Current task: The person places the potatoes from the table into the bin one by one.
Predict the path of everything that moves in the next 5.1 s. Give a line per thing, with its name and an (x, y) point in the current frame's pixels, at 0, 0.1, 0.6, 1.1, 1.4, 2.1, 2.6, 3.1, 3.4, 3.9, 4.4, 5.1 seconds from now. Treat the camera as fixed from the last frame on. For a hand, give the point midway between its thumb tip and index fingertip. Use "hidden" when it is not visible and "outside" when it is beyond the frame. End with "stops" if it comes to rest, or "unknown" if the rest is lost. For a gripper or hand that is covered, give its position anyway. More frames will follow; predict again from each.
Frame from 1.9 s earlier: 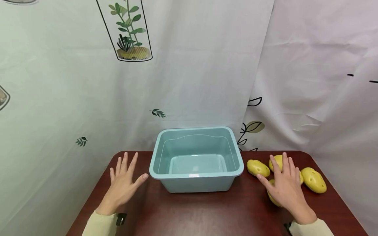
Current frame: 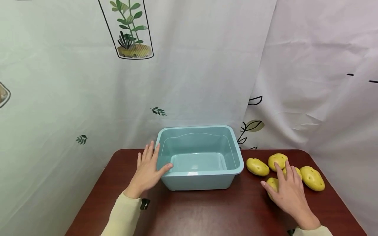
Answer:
yellow potato: (275, 189) (275, 189) (275, 189) (275, 189) (275, 189) (275, 189) (273, 189) (273, 189) (273, 188) (271, 186) (271, 182) (270, 176)
right hand: (269, 174) (268, 175) (269, 180) (271, 184) (272, 184) (273, 186) (273, 186) (272, 187) (273, 186) (271, 184) (270, 181) (268, 175)

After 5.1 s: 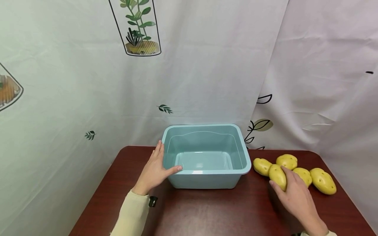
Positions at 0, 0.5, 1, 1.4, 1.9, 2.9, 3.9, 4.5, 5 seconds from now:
yellow potato: (278, 178) (276, 173) (274, 169) (272, 166) (268, 162) (261, 157) (253, 153) (246, 151) (240, 151)
right hand: (276, 176) (274, 171) (272, 166) (270, 163) (266, 160) (258, 154) (249, 151) (242, 149) (237, 149)

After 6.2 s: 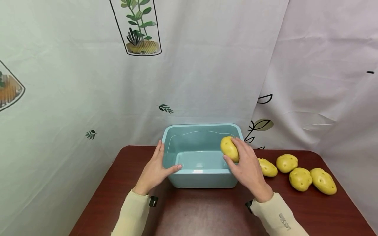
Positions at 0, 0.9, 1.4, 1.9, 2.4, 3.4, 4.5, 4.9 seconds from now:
yellow potato: (230, 149) (226, 152) (187, 158) stops
right hand: (226, 149) (221, 152) (223, 152) (231, 151) (242, 149) (256, 152) (261, 157) (261, 159)

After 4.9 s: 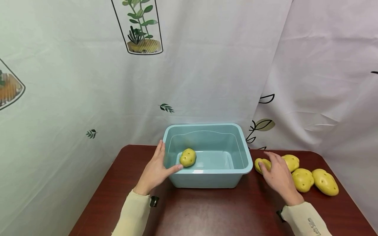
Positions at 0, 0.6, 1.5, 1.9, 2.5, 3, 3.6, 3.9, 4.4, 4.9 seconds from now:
right hand: (263, 159) (263, 163) (263, 167) (263, 168) (265, 168) (265, 168) (265, 165) (264, 164) (264, 163) (265, 161)

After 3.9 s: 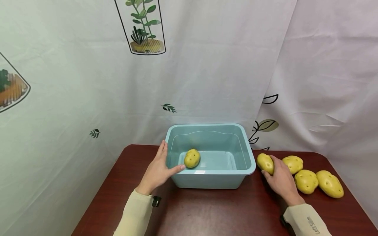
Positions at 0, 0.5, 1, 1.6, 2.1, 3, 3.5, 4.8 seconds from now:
yellow potato: (267, 164) (267, 163) (268, 162) (269, 159) (269, 156) (268, 153) (265, 152) (257, 149)
right hand: (267, 165) (268, 164) (269, 162) (270, 159) (269, 157) (269, 153) (266, 152) (256, 151)

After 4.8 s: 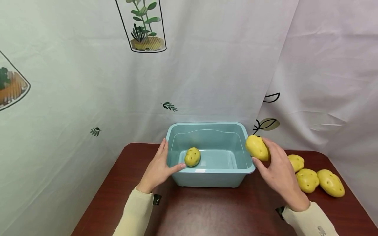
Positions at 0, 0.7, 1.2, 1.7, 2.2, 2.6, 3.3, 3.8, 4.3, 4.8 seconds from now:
yellow potato: (258, 148) (252, 148) (250, 148) (245, 149) (241, 149) (239, 149) (236, 149) (234, 150) (233, 151) (225, 164)
right hand: (257, 150) (252, 149) (248, 150) (243, 151) (239, 151) (237, 152) (231, 152) (229, 153) stops

